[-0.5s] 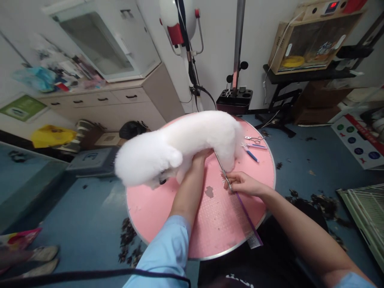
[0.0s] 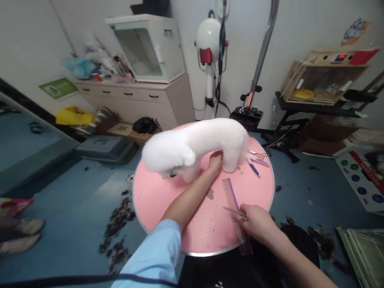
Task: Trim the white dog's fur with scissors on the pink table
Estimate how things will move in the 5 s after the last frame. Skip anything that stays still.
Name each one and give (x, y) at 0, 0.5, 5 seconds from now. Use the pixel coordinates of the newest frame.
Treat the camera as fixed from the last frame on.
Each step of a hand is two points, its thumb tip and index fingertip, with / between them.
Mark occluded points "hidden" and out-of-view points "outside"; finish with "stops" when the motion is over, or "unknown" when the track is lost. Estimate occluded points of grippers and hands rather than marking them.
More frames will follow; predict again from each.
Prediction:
fluffy white dog: (195, 144) (203, 141) hidden
silver grooming scissors: (236, 212) (231, 218) (238, 236)
purple metal comb: (233, 203) (231, 201) (258, 198)
left hand: (223, 154)/(226, 155) (172, 151)/(173, 152) unknown
right hand: (234, 217)/(240, 219) (242, 221)/(242, 226) (243, 221)/(242, 203)

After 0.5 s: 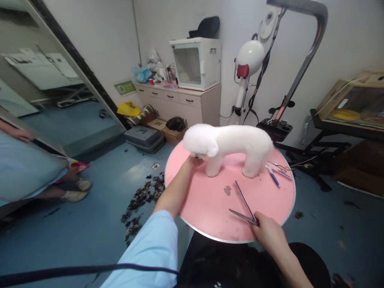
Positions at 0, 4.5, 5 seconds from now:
silver grooming scissors: (244, 217) (250, 230) (253, 237)
purple metal comb: (245, 202) (275, 201) (266, 204)
right hand: (255, 222)/(254, 227) (257, 218)/(258, 202) (252, 211)/(243, 205)

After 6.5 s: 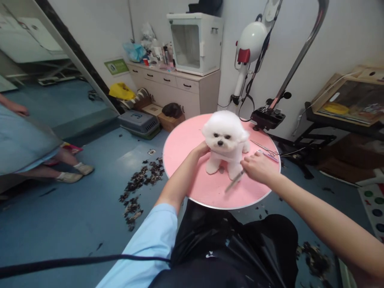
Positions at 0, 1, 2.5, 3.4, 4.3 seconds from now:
fluffy white dog: (226, 142) (231, 148) (227, 147) (230, 138) (234, 135)
silver grooming scissors: (235, 180) (244, 219) (245, 193) (227, 189) (233, 157)
purple metal comb: (239, 177) (231, 197) (233, 190) (222, 191) (219, 155)
right hand: (246, 167)/(245, 171) (252, 201)/(252, 204) (252, 177)/(250, 182) (239, 196)/(236, 189) (217, 148)/(219, 153)

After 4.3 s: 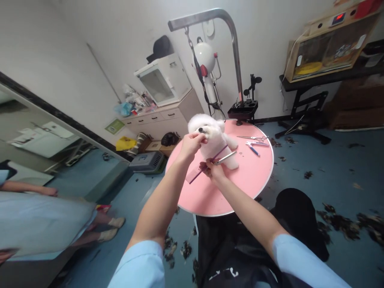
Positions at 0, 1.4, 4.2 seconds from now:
fluffy white dog: (213, 141) (214, 143) (220, 137)
silver grooming scissors: (220, 161) (219, 157) (234, 187)
purple metal comb: (207, 165) (225, 189) (226, 194)
left hand: (205, 138)/(205, 141) (207, 137)/(206, 141) (212, 142)/(212, 145)
right hand: (201, 160)/(207, 162) (212, 170)/(215, 165) (242, 186)/(238, 180)

